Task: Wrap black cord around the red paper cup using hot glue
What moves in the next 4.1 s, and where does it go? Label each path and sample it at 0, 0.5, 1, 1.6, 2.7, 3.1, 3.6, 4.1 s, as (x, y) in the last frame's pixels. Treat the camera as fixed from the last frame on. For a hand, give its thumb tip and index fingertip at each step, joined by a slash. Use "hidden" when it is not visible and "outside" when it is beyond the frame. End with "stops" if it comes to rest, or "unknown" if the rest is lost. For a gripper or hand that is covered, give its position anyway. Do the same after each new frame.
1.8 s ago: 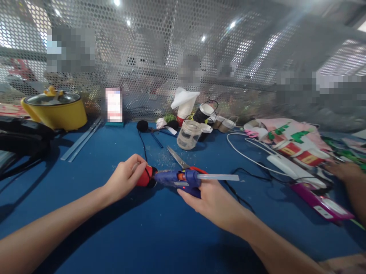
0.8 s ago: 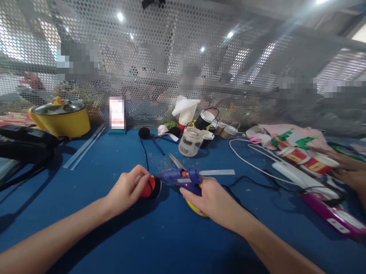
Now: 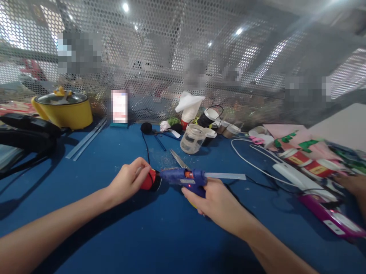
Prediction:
red paper cup with black band: (150, 180) (150, 181) (149, 180) (149, 179) (152, 180) (151, 174) stops
blue hot glue gun: (186, 179) (186, 179) (186, 182) (184, 188) (189, 166) (208, 126) (206, 128) (209, 129)
right hand: (184, 188)/(188, 196) (184, 189)/(187, 194) (184, 192)/(184, 194) (186, 196)/(183, 196) (182, 180)/(187, 181) (201, 130)/(200, 136) (214, 122)/(212, 136) (171, 194)/(183, 204)

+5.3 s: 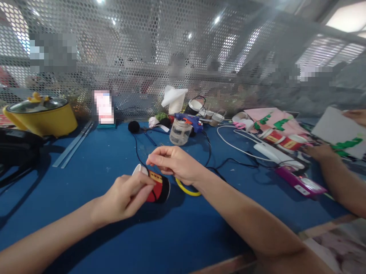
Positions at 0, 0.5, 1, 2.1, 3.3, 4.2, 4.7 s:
red paper cup with black band: (154, 188) (155, 190) (145, 178) (148, 183) (136, 166) (141, 172) (141, 174)
black cord: (140, 160) (144, 159) (159, 159) (155, 157) (136, 145) (134, 150) (134, 150)
left hand: (148, 186)/(152, 189) (149, 189)/(153, 190) (143, 163)/(145, 162) (142, 175)/(147, 172) (129, 156)/(131, 152) (143, 164)/(147, 158) (141, 163)/(142, 167)
right hand: (148, 156)/(150, 163) (145, 161)/(145, 173) (162, 139)/(164, 146) (153, 152)/(158, 157) (156, 144)/(161, 159) (152, 161)/(158, 170) (156, 160)/(160, 170)

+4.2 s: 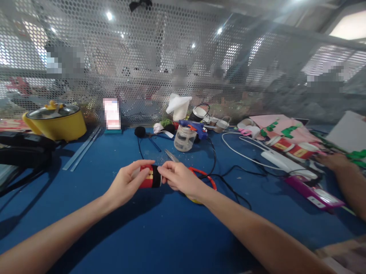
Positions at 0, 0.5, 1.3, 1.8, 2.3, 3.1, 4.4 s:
blue hot glue gun: (195, 128) (195, 128) (195, 128) (195, 128) (195, 128) (190, 138) (177, 171)
left hand: (149, 169)/(153, 163) (147, 168)/(148, 171) (145, 165)/(146, 168) (147, 168)/(148, 171) (148, 170)/(148, 174) (150, 169)/(148, 174) (148, 170)/(144, 174)
right hand: (158, 166)/(164, 175) (162, 165)/(166, 175) (157, 192)/(159, 189) (178, 148)/(171, 148) (200, 119)/(207, 130) (190, 155)/(186, 150) (176, 181)/(185, 190)

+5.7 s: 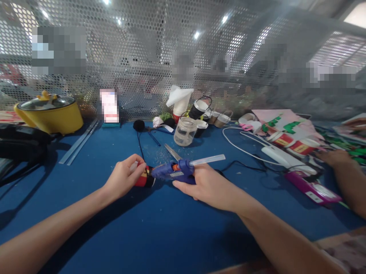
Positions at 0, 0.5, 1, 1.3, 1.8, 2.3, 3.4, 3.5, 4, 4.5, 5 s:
blue hot glue gun: (174, 171) (175, 168) (175, 164) (174, 163) (175, 163) (176, 163) (175, 174) (176, 173) (176, 165) (175, 163) (191, 144)
left hand: (146, 164)/(144, 168) (146, 164)/(144, 169) (146, 166)/(144, 169) (146, 167)/(145, 170) (146, 167)/(144, 171) (147, 167)/(145, 170) (147, 165)/(145, 169) (147, 166)/(145, 170) (148, 170)/(146, 172) (148, 171)/(146, 174) (146, 165)/(143, 169)
right hand: (177, 180)/(180, 186) (177, 180)/(184, 187) (175, 174)/(180, 179) (174, 174)/(181, 180) (176, 174)/(182, 181) (176, 174)/(183, 181) (178, 184)/(180, 187) (178, 182)/(182, 187) (177, 175)/(182, 180) (175, 174)/(181, 180) (188, 155)/(191, 158)

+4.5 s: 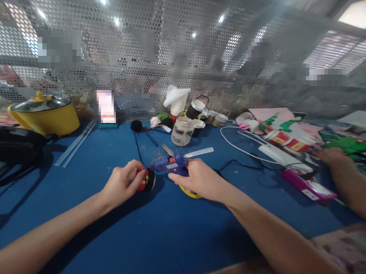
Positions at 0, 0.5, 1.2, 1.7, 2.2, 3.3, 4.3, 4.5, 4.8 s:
red paper cup with black band: (144, 180) (141, 176) (141, 176) (142, 174) (148, 183) (148, 185) (148, 183) (147, 180) (141, 173)
blue hot glue gun: (171, 164) (186, 145) (193, 122) stops
black cord: (138, 151) (138, 150) (136, 149) (137, 152) (145, 155) (155, 160) (149, 157) (149, 155) (141, 152)
left hand: (144, 172)/(142, 175) (142, 166)/(139, 170) (142, 166)/(140, 171) (141, 166)/(139, 168) (148, 180)/(147, 182) (149, 180)/(149, 178) (145, 181)/(146, 178) (143, 180)/(144, 174) (141, 170)/(141, 164)
right hand: (171, 175)/(177, 181) (184, 156)/(188, 159) (191, 113)/(193, 125) (153, 146)/(151, 162) (145, 164)/(143, 166) (153, 155)/(154, 162) (149, 163)/(154, 168) (152, 156)/(154, 167) (159, 150)/(159, 172)

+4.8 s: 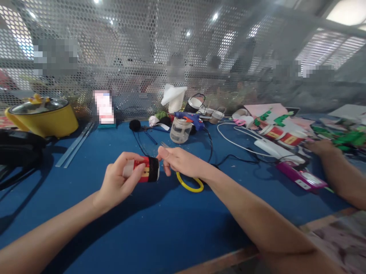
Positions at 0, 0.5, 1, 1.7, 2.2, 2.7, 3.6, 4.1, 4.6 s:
red paper cup with black band: (142, 169) (141, 169) (142, 170) (142, 169) (137, 164) (142, 170) (145, 161) (144, 171) (142, 171)
left hand: (142, 166)/(142, 161) (143, 162)/(141, 160) (144, 164)/(143, 162) (143, 164)/(141, 162) (137, 151)/(134, 152) (142, 160)/(139, 160) (146, 169)/(142, 147) (147, 163)/(149, 161) (145, 162)/(144, 164)
right hand: (159, 147)/(159, 168) (154, 167)/(155, 168) (156, 165)/(156, 168) (151, 170)/(161, 175) (164, 171)/(159, 173) (162, 147)/(161, 153) (158, 153)/(166, 160) (175, 147)/(174, 151) (170, 151)/(168, 160)

